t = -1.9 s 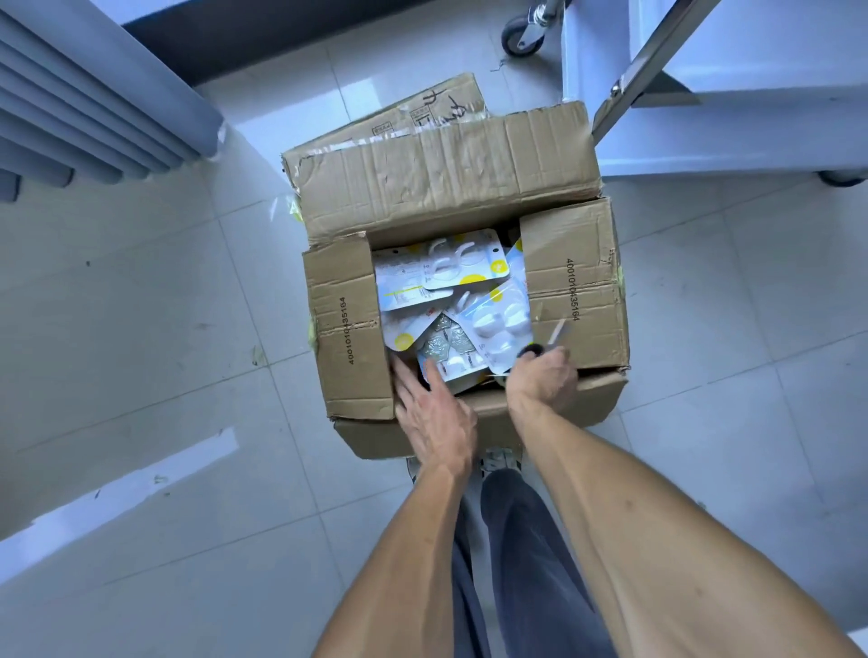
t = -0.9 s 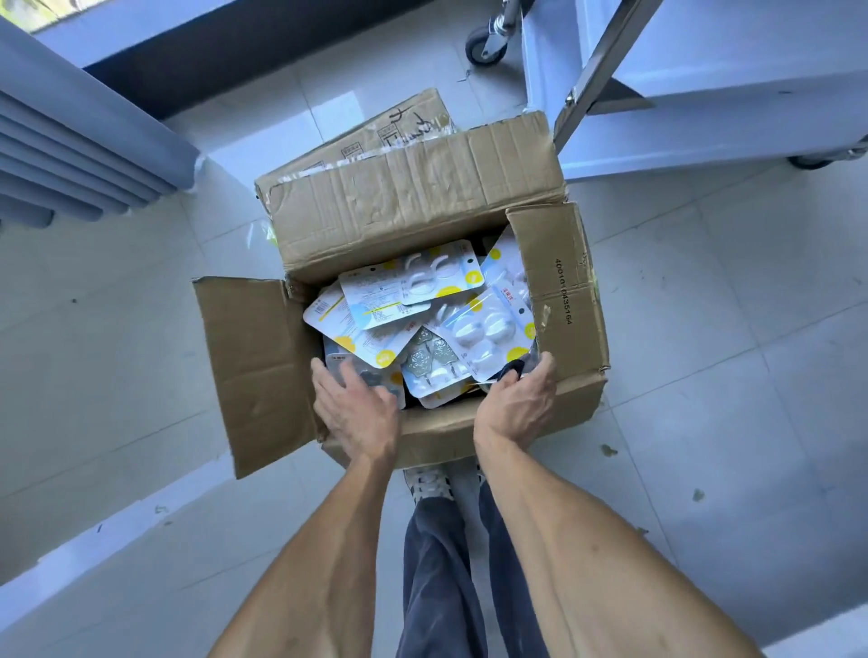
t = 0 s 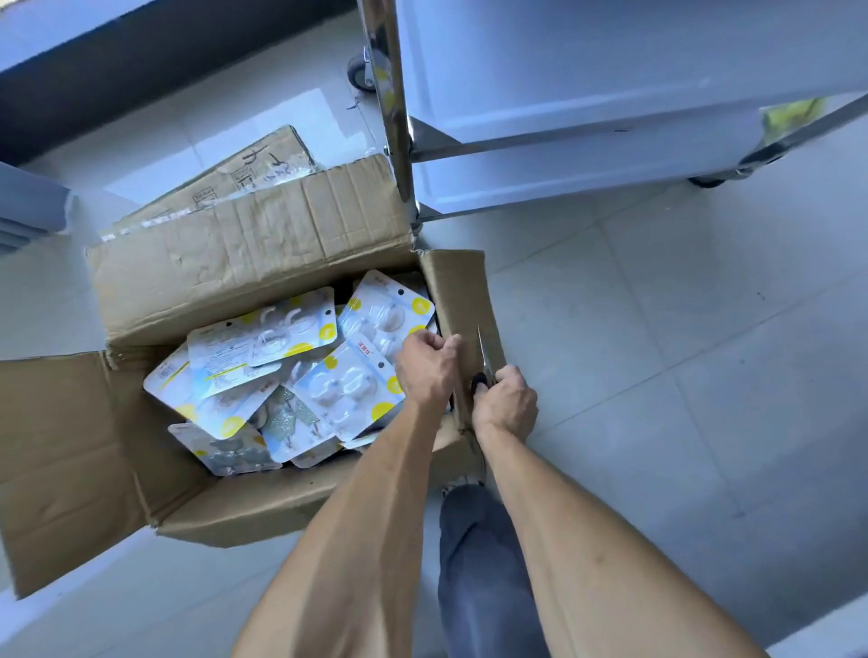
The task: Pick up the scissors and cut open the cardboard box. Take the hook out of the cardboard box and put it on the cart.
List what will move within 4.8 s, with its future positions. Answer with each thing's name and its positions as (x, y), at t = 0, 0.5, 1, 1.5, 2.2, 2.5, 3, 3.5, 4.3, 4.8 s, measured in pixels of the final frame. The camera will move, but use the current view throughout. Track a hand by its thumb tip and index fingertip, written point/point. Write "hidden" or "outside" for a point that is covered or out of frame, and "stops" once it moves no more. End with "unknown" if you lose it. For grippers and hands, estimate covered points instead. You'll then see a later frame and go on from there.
brown cardboard box: (292, 366) (297, 367) (308, 359) stops
black-handled scissors: (484, 370) (478, 384) (468, 431) outside outside outside outside hidden hidden hidden
left hand: (455, 340)/(446, 354) (426, 366)/(429, 366) (373, 390)/(374, 368) (591, 508)/(605, 477) outside outside (571, 548)/(576, 518) (290, 415)/(289, 393) (262, 345)/(268, 339) (298, 310)/(299, 325)
right hand: (483, 385)/(492, 384) (476, 394)/(482, 401) (470, 435)/(469, 429) (629, 619)/(633, 615) outside outside (609, 616)/(622, 595) (416, 434)/(415, 418) (359, 381)/(354, 369) (371, 383)/(360, 377)

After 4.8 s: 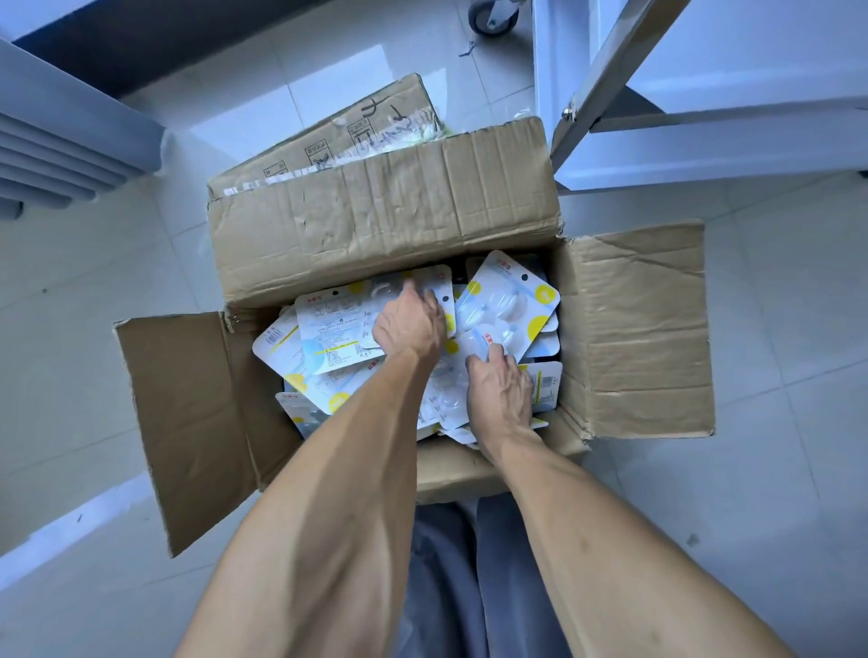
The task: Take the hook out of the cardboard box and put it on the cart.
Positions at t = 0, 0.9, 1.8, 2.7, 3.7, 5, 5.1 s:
pack of white hooks: (407, 305) (359, 319) hidden outside outside stops
pack of white hooks: (461, 377) (526, 324) hidden outside outside stops
pack of white hooks: (336, 330) (336, 330) (336, 330) (336, 330) (336, 330) (351, 317) (346, 321)
left hand: (422, 290)/(417, 306) (344, 323)/(332, 330) unknown
right hand: (492, 378)/(477, 369) (535, 343)/(550, 332) unknown

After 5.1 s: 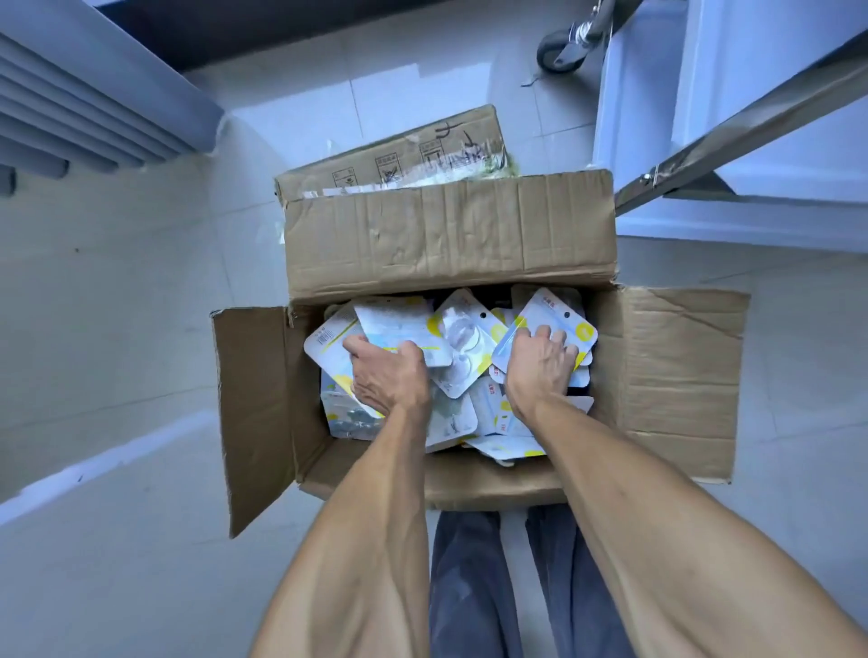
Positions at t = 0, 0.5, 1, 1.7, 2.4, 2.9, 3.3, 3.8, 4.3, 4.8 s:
pack of white hooks: (403, 331) (463, 340) (448, 341) outside hidden hidden outside outside stops
pack of white hooks: (547, 335) (546, 342) (542, 352) outside hidden outside outside outside stops
left hand: (399, 353)/(370, 347) (455, 378)/(449, 382) (433, 362)/(426, 367) outside/(839, 341) unknown
right hand: (518, 377)/(526, 347) (547, 358)/(544, 345) (563, 356)/(551, 354) outside unknown

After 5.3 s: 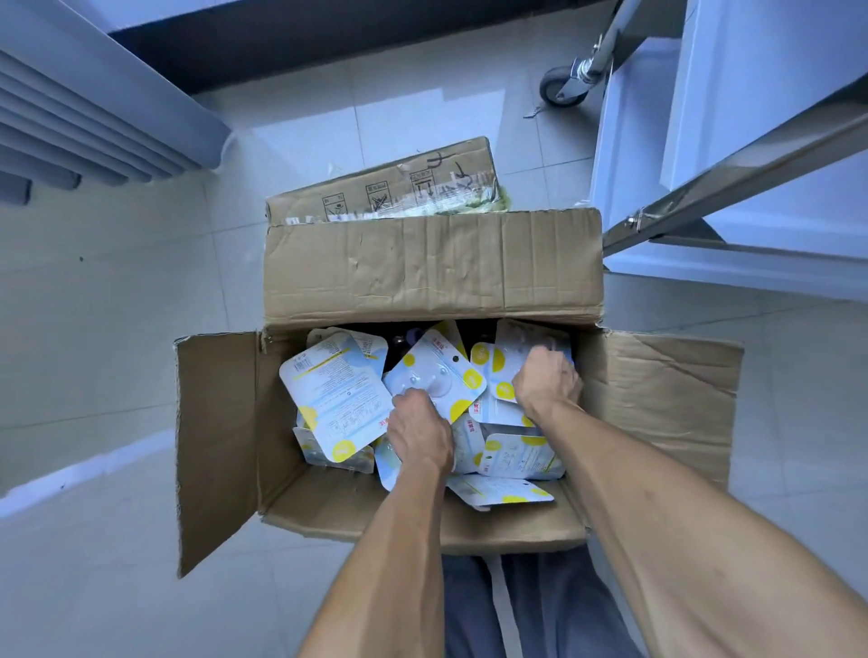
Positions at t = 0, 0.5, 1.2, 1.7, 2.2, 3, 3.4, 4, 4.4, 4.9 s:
pack of white hooks: (435, 376) (439, 375) outside hidden hidden hidden hidden hidden hidden hidden
pack of green hexagonal hooks: (336, 396) (336, 396) (336, 396) (336, 396) (336, 396) (336, 396) (336, 396) (348, 381) (369, 377) (370, 372)
pack of green hexagonal hooks: hidden hidden hidden hidden hidden hidden (528, 455) (517, 392) stops
left hand: (425, 416)/(419, 408) (425, 401)/(415, 405) (807, 514)/(665, 490) unknown
right hand: (536, 373)/(540, 364) (539, 375)/(535, 363) outside unknown

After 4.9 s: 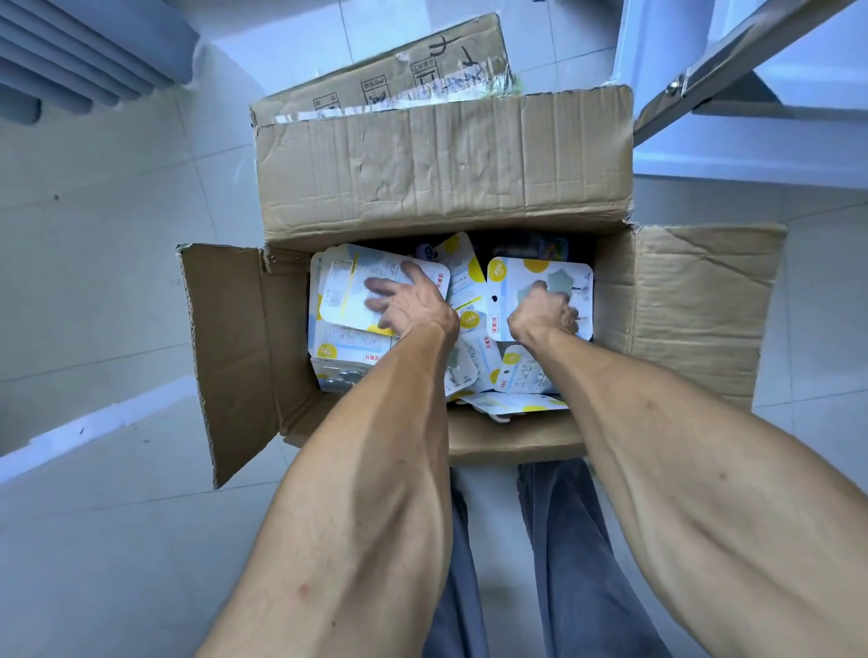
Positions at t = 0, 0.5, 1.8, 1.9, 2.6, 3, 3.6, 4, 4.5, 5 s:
pack of green hexagonal hooks: (382, 290) (382, 290) (359, 302) (348, 299) (336, 277) (336, 313) (339, 301) (368, 304) (414, 301) hidden
pack of green hexagonal hooks: (540, 298) (510, 313) (515, 303) (515, 302) (504, 314) (496, 316) (481, 307) (473, 303) (522, 302) hidden
left hand: (433, 321)/(403, 266) (440, 297)/(447, 274) (421, 306)/(412, 309) (396, 316)/(386, 306) (384, 302)/(384, 308) (368, 356)/(370, 369) (357, 297)/(340, 302) (364, 299)/(363, 305) (407, 279)/(405, 286) unknown
right hand: (532, 312)/(543, 296) (522, 308)/(521, 301) (518, 299)/(538, 283) (521, 300)/(536, 283) (500, 307)/(528, 293) (494, 306)/(514, 291) (488, 300)/(490, 287) (481, 295)/(483, 285) (523, 266)/(531, 248) unknown

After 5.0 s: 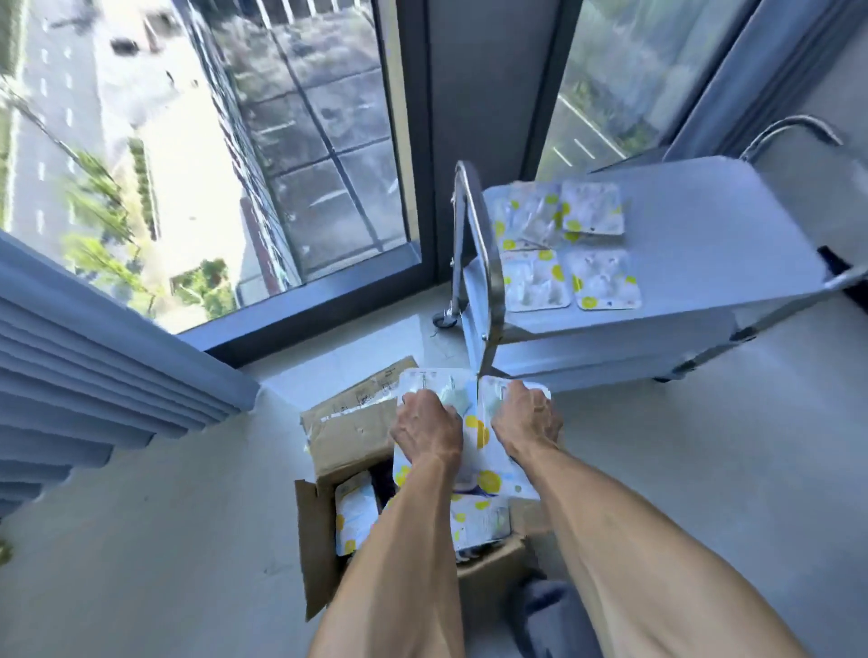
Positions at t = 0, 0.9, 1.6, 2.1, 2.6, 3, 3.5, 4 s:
pack of green hexagonal hooks: (435, 426) (555, 275) (560, 256) (552, 265) hidden hidden hidden hidden
pack of green hexagonal hooks: (513, 436) (634, 264) (628, 242) (618, 258) hidden hidden hidden hidden
pack of white hooks: hidden hidden hidden hidden hidden (459, 545) (464, 494) (470, 498)
left hand: (437, 409)/(437, 417) (553, 266)/(551, 271) (556, 266)/(549, 269) (472, 420)/(469, 423) (397, 526)/(394, 525) (417, 527)/(417, 530) (407, 514)/(405, 523) (425, 521)/(425, 527)
right hand: (513, 410)/(513, 399) (625, 262)/(619, 259) (611, 259)/(608, 250) (532, 392)/(535, 388) (458, 513)/(464, 507) (465, 541)/(468, 533) (462, 493)/(465, 478) (456, 499)/(460, 492)

